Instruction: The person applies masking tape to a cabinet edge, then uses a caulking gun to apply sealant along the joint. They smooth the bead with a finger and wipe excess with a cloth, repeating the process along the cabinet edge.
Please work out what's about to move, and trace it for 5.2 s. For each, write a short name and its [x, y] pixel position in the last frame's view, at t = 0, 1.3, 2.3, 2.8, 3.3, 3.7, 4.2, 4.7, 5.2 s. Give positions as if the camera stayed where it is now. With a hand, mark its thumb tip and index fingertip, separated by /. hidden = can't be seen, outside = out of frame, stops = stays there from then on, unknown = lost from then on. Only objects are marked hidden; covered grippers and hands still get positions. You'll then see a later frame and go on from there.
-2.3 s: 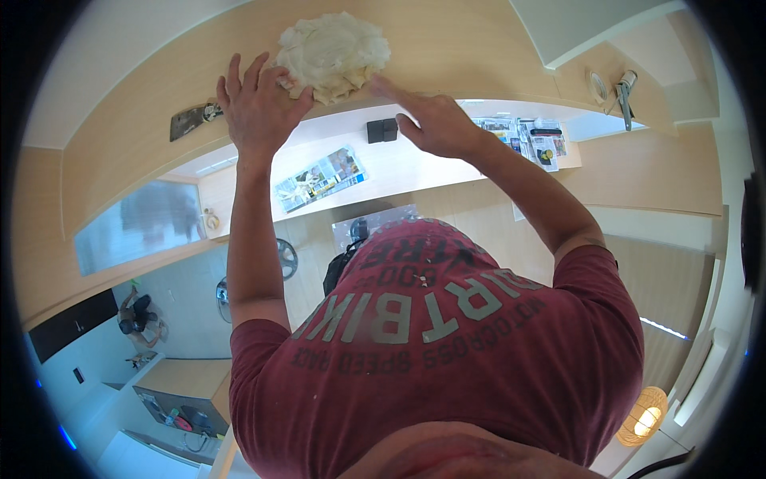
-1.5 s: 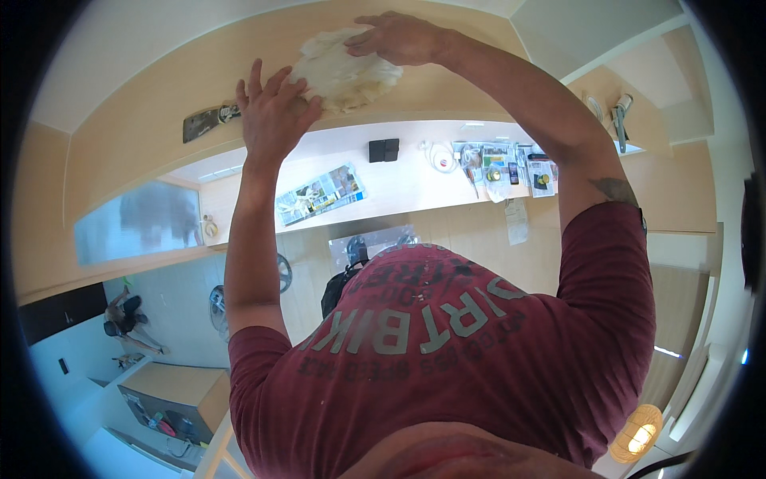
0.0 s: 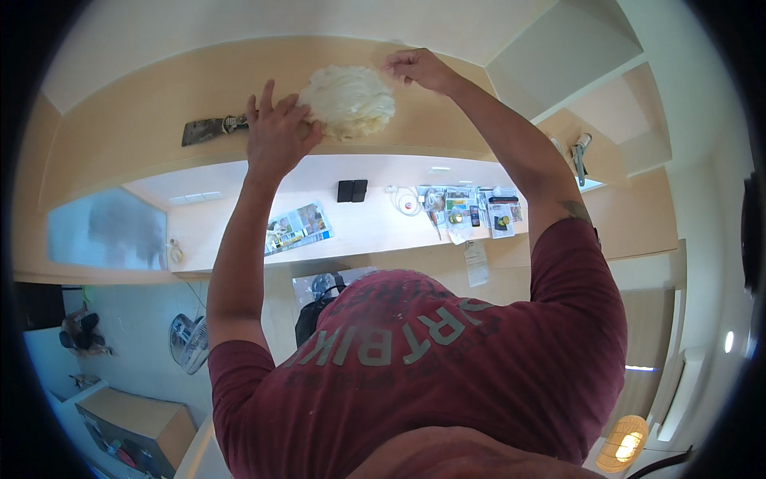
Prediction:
left hand: [315, 123]/[306, 109] [293, 132]/[281, 118] [291, 132]/[279, 112] [295, 131]/[282, 111] [298, 129]/[286, 107] [299, 125]/[296, 110] [300, 121]/[293, 107] [492, 0]/outside outside
right hand: [392, 68]/[382, 67] [552, 17]/[573, 5] [554, 2]/outside [524, 41]/[543, 22] [461, 93]/[472, 64] [377, 93]/[355, 85] [405, 106]/[394, 99] [467, 112]/[469, 102] [466, 113]/[465, 110]

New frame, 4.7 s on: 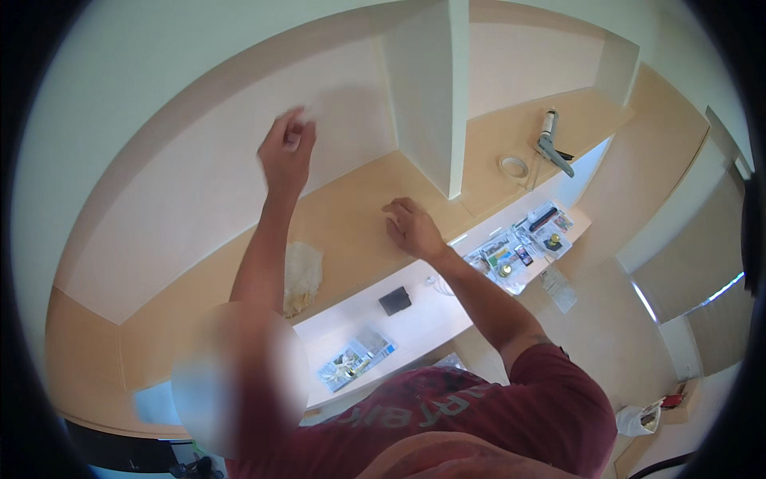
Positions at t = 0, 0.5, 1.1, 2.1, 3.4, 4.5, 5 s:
strip of beige masking tape: [390, 98] [390, 98] [388, 78] [386, 71] [384, 114] [370, 113] [359, 155]
left hand: [312, 125]/[302, 111] [358, 10]/[345, 6] [360, 4]/[350, 8] [358, 56]/[356, 54] [371, 99]/[368, 105] [368, 98]/[365, 106] [364, 128]/[363, 135]
right hand: [392, 219]/[387, 209] [389, 222]/[388, 219] [387, 223]/[386, 219] [389, 216]/[387, 215] [383, 209]/[382, 208] [381, 206]/[380, 208] [384, 196]/[382, 195]

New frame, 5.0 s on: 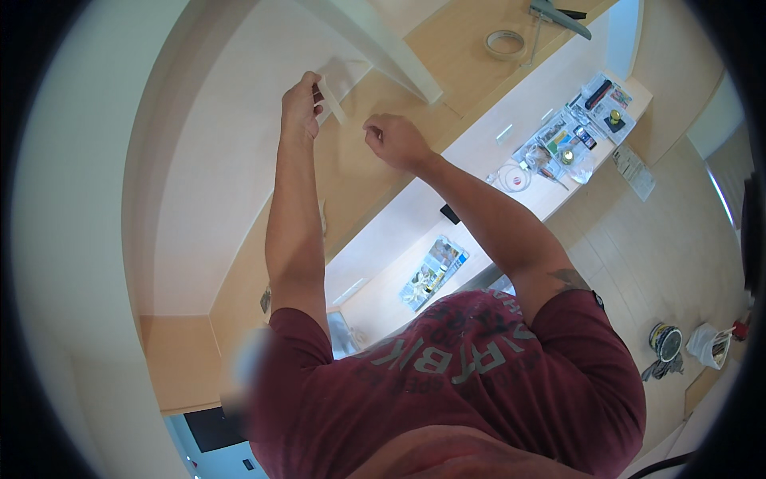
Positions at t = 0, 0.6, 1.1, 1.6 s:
strip of beige masking tape: [332, 99] [272, 148] [338, 307] hidden
left hand: [317, 75]/[321, 81] [235, 152]/[235, 155] [290, 303]/[283, 298] [394, 290]/[392, 289]
right hand: [370, 133]/[369, 130] [390, 113]/[389, 104] [391, 166]/[388, 158] [411, 182]/[393, 158]

